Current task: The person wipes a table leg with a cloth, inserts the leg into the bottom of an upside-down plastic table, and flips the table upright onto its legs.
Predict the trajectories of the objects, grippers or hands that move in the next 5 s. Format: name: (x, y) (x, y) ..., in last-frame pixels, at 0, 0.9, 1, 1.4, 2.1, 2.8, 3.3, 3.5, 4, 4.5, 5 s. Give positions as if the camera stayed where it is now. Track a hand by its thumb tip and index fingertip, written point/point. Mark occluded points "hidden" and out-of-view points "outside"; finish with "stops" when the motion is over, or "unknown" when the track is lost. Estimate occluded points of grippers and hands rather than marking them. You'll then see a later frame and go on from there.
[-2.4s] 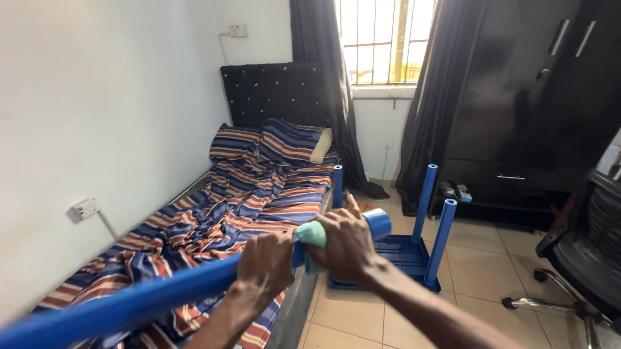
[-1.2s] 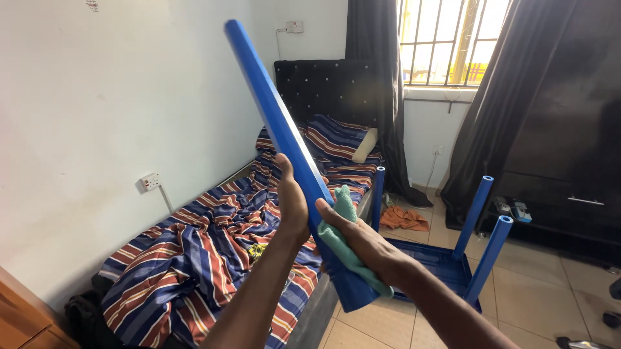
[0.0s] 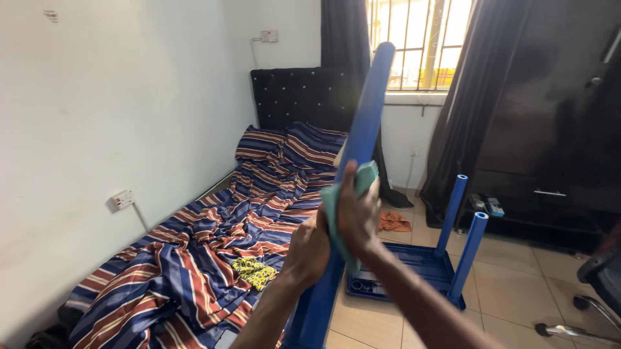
blue plastic table leg: (347, 189) (362, 240) (361, 243) (367, 238) (353, 253) (354, 255) (354, 261) (350, 276) (360, 283) (356, 281) (354, 288)
green cleaning cloth: (342, 199) (423, 179) (421, 182) (389, 199) (405, 186) (403, 192) (417, 190) (382, 188) (384, 208) (364, 218) (365, 232)
left hand: (322, 206)/(334, 229) (327, 315)/(320, 270) (321, 317)/(314, 280) (357, 270)/(347, 244) (351, 292)/(347, 276) (354, 294)/(349, 272) (344, 315)/(357, 304) (385, 280)/(365, 237) (377, 288)/(374, 261) (368, 283)/(366, 254) (364, 294)/(354, 235)
right hand: (351, 166)/(364, 177) (419, 152)/(409, 159) (423, 158)/(415, 167) (395, 170)/(394, 186) (410, 155)/(403, 169) (424, 154)/(418, 168) (445, 144)/(397, 143) (426, 143)/(369, 156) (376, 160)/(352, 177) (366, 173)/(326, 190) (365, 187)/(325, 208)

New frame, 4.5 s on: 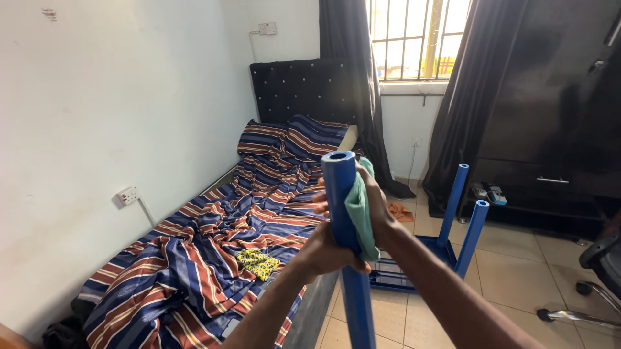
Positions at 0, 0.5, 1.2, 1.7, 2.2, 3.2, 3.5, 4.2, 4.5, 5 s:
blue plastic table leg: (353, 271) (352, 278) (352, 278) (344, 283) (356, 265) (316, 244) (322, 244) (339, 242) (332, 245) (367, 229)
green cleaning cloth: (361, 209) (361, 222) (363, 219) (337, 224) (367, 250) (375, 284) (356, 260) (316, 244) (345, 257) (307, 222)
left hand: (366, 274)/(363, 246) (361, 284)/(352, 226) (368, 282)/(344, 219) (339, 166)/(328, 171) (312, 160)/(311, 157) (214, 121)/(220, 123) (224, 129)/(229, 131) (218, 163)/(220, 168) (215, 162)/(218, 167) (241, 166)/(246, 177)
right hand: (362, 164)/(323, 182) (361, 178)/(322, 199) (365, 168)/(329, 190) (338, 188)/(347, 193) (330, 231)/(326, 213) (354, 250)/(344, 266) (332, 220)/(321, 248) (315, 225)/(314, 214) (345, 235)/(348, 232) (303, 198)/(310, 205)

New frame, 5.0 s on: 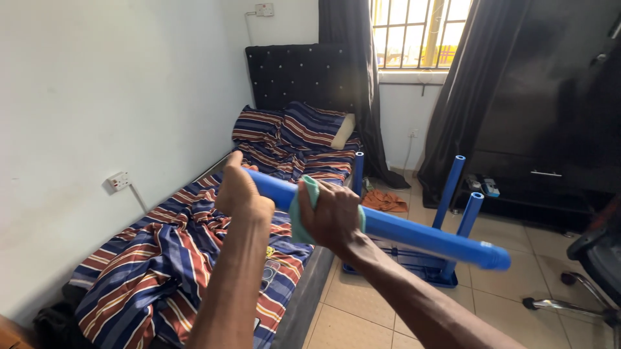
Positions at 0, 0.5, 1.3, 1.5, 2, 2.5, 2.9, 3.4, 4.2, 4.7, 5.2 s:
blue plastic table leg: (364, 219) (372, 195) (361, 209) (392, 191) (355, 217) (367, 232) (371, 221) (362, 227) (317, 208) (339, 221) (337, 219)
green cleaning cloth: (303, 211) (363, 199) (423, 206) (364, 197) (450, 209) (407, 179) (391, 172) (384, 160) (393, 167) (303, 168) (308, 166)
left hand: (235, 154)/(240, 165) (237, 173)/(241, 178) (219, 200)/(222, 202) (258, 193)/(264, 193) (209, 213)/(212, 212) (358, 190)/(358, 197) (357, 174)/(384, 214) (347, 186)/(373, 231) (282, 160)/(322, 181) (306, 171)/(321, 172) (314, 177)/(331, 180)
right hand: (300, 187)/(306, 194) (385, 175)/(413, 206) (437, 180)/(434, 207) (391, 174)/(395, 203) (475, 177)/(465, 200) (433, 135)/(436, 152) (444, 123)/(410, 154) (437, 114)/(401, 139) (411, 133)/(402, 153) (306, 172)/(327, 154) (284, 137)/(320, 117)

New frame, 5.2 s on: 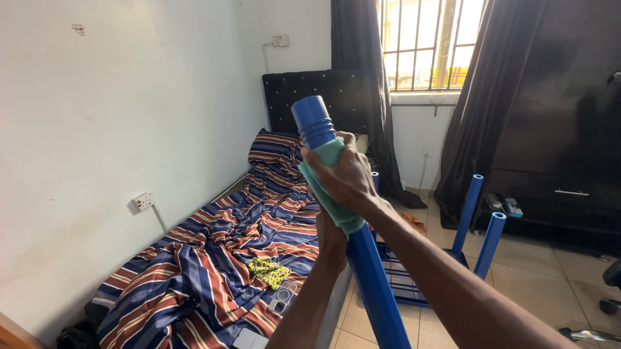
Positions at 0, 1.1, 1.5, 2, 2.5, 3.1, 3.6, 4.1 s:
blue plastic table leg: (356, 238) (348, 216) (384, 221) (359, 225) (337, 215) (357, 218) (302, 211) (295, 215)
green cleaning cloth: (328, 184) (324, 197) (319, 188) (313, 195) (383, 226) (369, 221) (429, 239) (390, 236)
left hand: (333, 194)/(349, 198) (265, 121)/(267, 127) (274, 140)/(276, 143) (282, 153)/(274, 161) (219, 160)/(223, 174) (243, 173)/(252, 186) (168, 161)/(190, 167) (274, 186)/(280, 202)
right hand: (305, 156)/(339, 137) (307, 216)/(322, 183) (307, 214)/(315, 176) (303, 218)/(320, 166) (376, 239)/(379, 210) (363, 232)/(356, 203) (427, 263)/(419, 235) (392, 251)/(389, 222)

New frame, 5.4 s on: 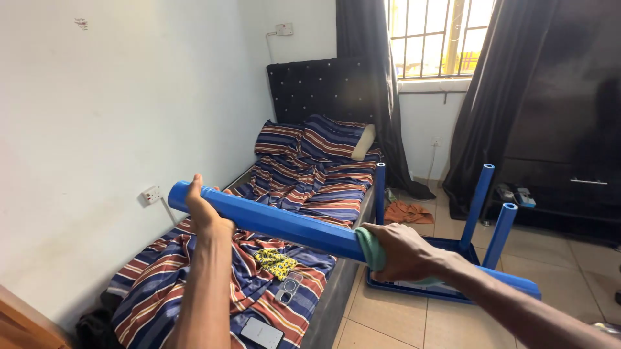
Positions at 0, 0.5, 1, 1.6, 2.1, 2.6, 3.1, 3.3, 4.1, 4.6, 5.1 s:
blue plastic table leg: (344, 242) (384, 266) (361, 282) (378, 286) (354, 279) (366, 279) (369, 269) (375, 272) (353, 233) (373, 222) (404, 225)
green cleaning cloth: (373, 249) (369, 255) (351, 262) (363, 232) (363, 205) (365, 229) (372, 228) (389, 223) (430, 261) (454, 286) (426, 274)
left hand: (193, 175)/(208, 186) (281, 184)/(293, 187) (275, 161)/(302, 176) (300, 175)/(343, 184) (298, 159)/(347, 179) (312, 152)/(356, 167) (328, 193)/(369, 193) (336, 191)/(383, 194) (270, 175)/(324, 175) (297, 166)/(321, 170) (435, 252)/(403, 241)
right hand: (376, 279)/(358, 232) (334, 267)/(326, 236) (315, 264)/(322, 219) (365, 161)/(339, 149) (387, 142)/(334, 163) (392, 173)/(363, 200) (381, 151)/(359, 169) (374, 152)/(350, 169) (409, 198)/(397, 216) (414, 277)/(417, 265) (398, 215)/(394, 234)

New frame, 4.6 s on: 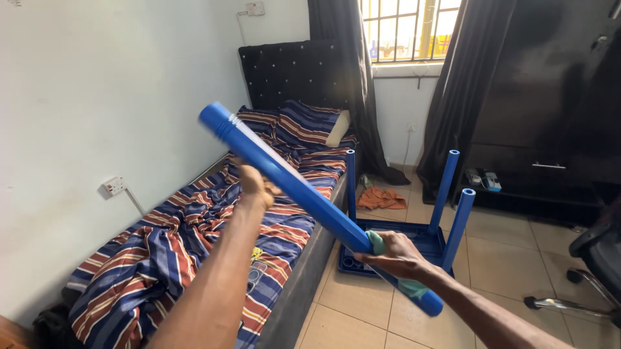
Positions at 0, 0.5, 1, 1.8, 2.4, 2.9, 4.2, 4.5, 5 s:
blue plastic table leg: (320, 208) (348, 210) (339, 210) (346, 214) (349, 216) (349, 221) (354, 212) (353, 213) (349, 215)
green cleaning cloth: (393, 267) (372, 256) (357, 255) (356, 240) (391, 220) (387, 235) (388, 238) (386, 230) (385, 220)
left hand: (241, 153)/(268, 157) (364, 237)/(344, 226) (349, 223)/(344, 211) (356, 203)/(351, 204) (345, 197)/(346, 205) (346, 205)/(345, 212) (359, 194)/(359, 201) (358, 193)/(358, 201) (353, 198)/(353, 206)
right hand: (355, 260)/(363, 248) (345, 201)/(346, 218) (343, 204)/(336, 220) (357, 207)/(352, 219) (373, 200)/(375, 210) (366, 222)/(367, 223) (369, 223)/(370, 227) (367, 215)/(371, 214) (367, 205)/(373, 203)

